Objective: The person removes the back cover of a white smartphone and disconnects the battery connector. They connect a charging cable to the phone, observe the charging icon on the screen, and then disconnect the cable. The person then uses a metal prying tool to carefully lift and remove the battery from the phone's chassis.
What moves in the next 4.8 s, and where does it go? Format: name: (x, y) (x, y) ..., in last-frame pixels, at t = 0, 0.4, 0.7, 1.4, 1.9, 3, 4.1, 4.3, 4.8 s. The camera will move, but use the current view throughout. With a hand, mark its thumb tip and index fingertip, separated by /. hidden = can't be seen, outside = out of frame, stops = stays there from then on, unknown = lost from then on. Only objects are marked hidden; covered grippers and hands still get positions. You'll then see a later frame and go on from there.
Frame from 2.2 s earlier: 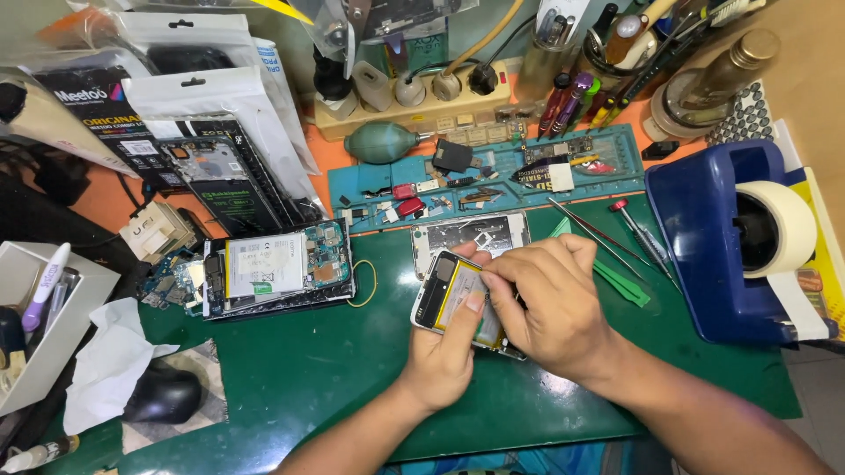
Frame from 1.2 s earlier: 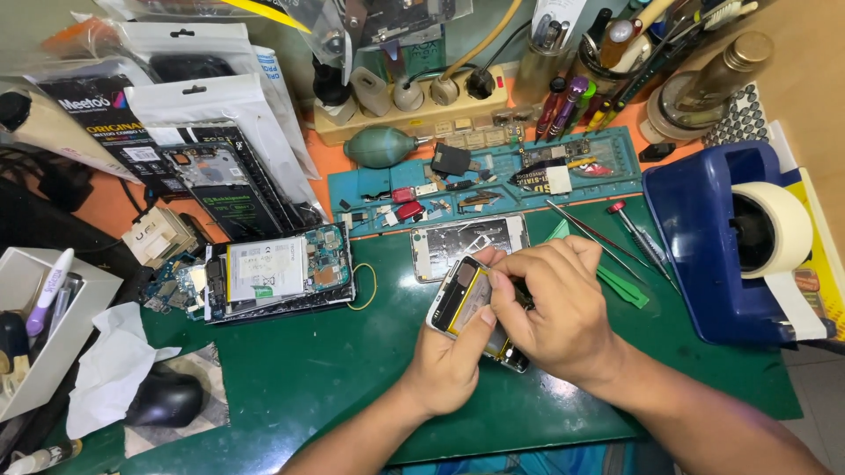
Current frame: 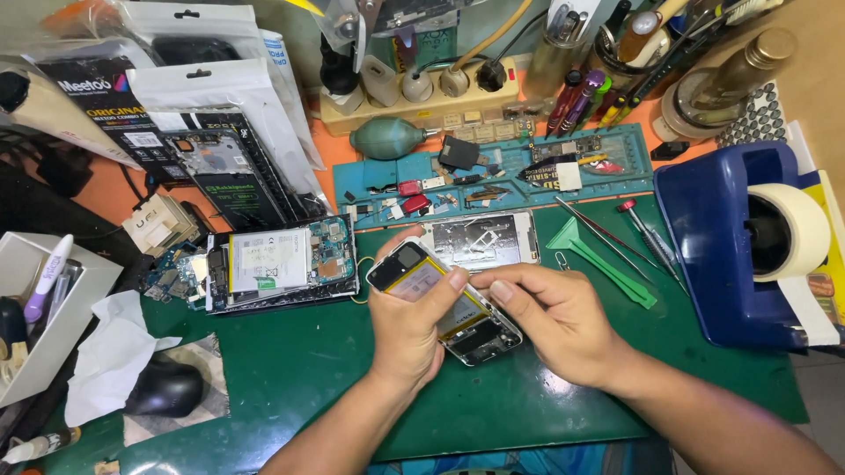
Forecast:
white smartphone chassis: (444, 302) (450, 294) (459, 276) (455, 288) (465, 292) (450, 278) (471, 289) (487, 299) (511, 349)
silver battery with yellow edges: (440, 298) (446, 290) (459, 272) (459, 286) (468, 288) (456, 278) (473, 286) (489, 293) (511, 339)
left hand: (461, 275)/(414, 229) (456, 264)/(417, 217) (423, 265)/(466, 226) (415, 298)/(432, 218) (446, 317)/(443, 226) (436, 301)/(412, 214) (464, 310)/(428, 213) (482, 328)/(461, 223) (499, 338)/(510, 249)
right hand: (495, 282)/(474, 287) (487, 284)/(478, 277) (506, 257)/(491, 248) (494, 294)/(496, 294) (483, 310)/(485, 310) (474, 328)/(493, 286) (469, 380)/(509, 313) (492, 357)/(507, 324) (511, 336)/(535, 352)

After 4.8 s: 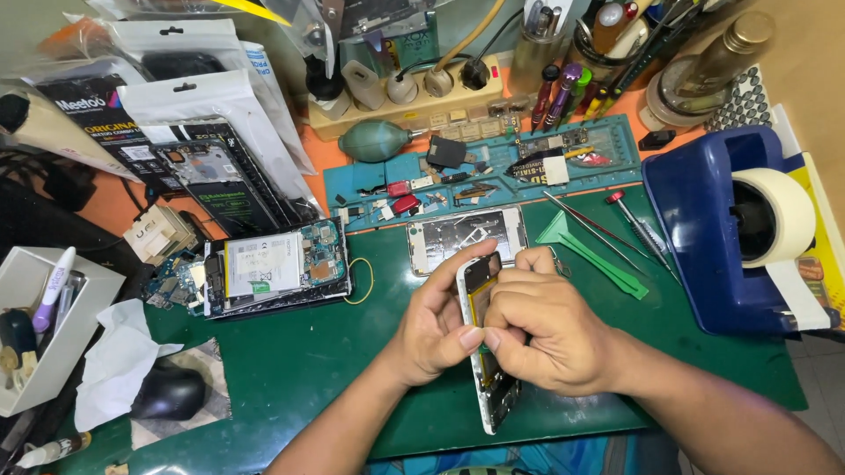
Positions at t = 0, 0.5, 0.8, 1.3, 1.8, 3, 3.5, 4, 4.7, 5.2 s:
white smartphone chassis: (490, 343) (487, 349) (486, 348) (490, 337) (485, 312) (491, 314) (491, 321) (458, 316) (471, 327) (498, 367)
silver battery with yellow edges: (490, 334) (478, 337) (479, 337) (481, 328) (480, 305) (488, 305) (488, 310) (550, 296) (569, 264) (548, 286)
left hand: (477, 333)/(491, 246) (470, 338)/(480, 249) (468, 337)/(481, 247) (472, 328)/(478, 237) (504, 357)/(479, 302) (477, 325)/(475, 312) (476, 302)/(466, 277) (431, 292)/(437, 222) (461, 287)/(496, 251) (512, 337)/(528, 329)
right hand: (486, 330)/(513, 345) (481, 339)/(501, 350) (487, 338)/(503, 350) (485, 328)/(501, 340) (470, 307)/(478, 324) (491, 304)/(504, 327) (490, 307)/(504, 330) (588, 278)/(582, 286) (606, 217)/(607, 244) (579, 234)/(573, 258)

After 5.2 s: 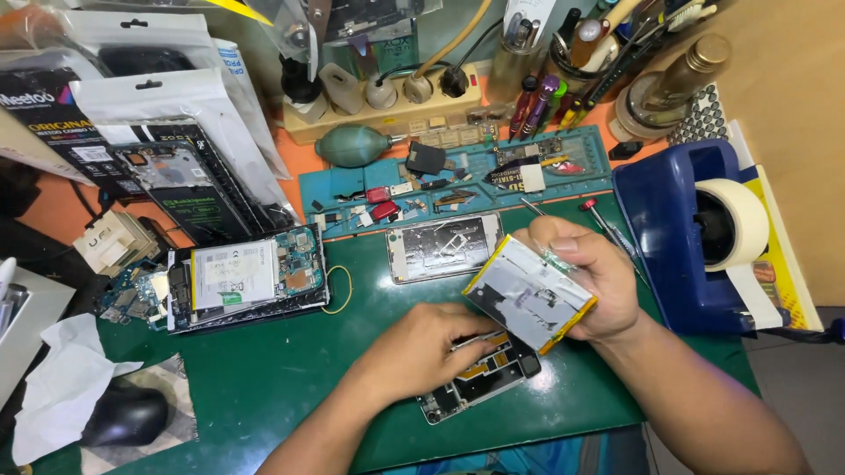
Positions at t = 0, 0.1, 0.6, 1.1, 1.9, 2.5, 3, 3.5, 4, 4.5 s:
white smartphone chassis: (478, 373) (479, 371) (471, 369) (471, 369) (471, 369) (471, 369) (471, 369) (475, 352) (441, 255) (442, 245)
silver battery with yellow edges: (529, 294) (526, 298) (463, 287) (456, 257) (447, 277) (455, 282) (560, 186) (571, 169) (518, 209) (476, 262)
left hand: (493, 344)/(508, 336) (493, 348)/(502, 338) (461, 310)/(447, 298) (401, 276)/(361, 208) (428, 280)/(427, 270) (434, 280)/(433, 274) (497, 373)/(499, 314) (480, 398)/(480, 319) (451, 297)/(454, 226) (473, 292)/(451, 226)
right hand: (559, 243)/(554, 266) (552, 247)/(548, 276) (522, 244)/(488, 248) (471, 279)/(467, 259) (485, 262)/(473, 255) (478, 279)/(477, 277) (585, 178)/(577, 174) (579, 170)/(595, 154) (522, 206)/(526, 180) (484, 270)/(483, 238)

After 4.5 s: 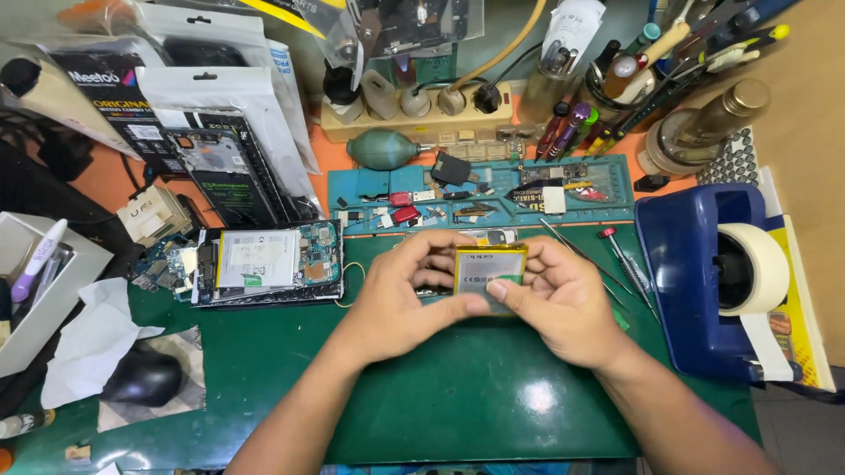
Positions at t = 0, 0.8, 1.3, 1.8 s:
silver battery with yellow edges: (490, 278) (449, 279) (446, 287) (464, 277)
left hand: (483, 308)/(470, 241) (447, 249)/(454, 245) (448, 254)/(450, 244) (478, 276)/(472, 247)
right hand: (497, 288)/(500, 257) (496, 283)/(497, 267) (498, 288)/(496, 274) (501, 261)/(498, 256)

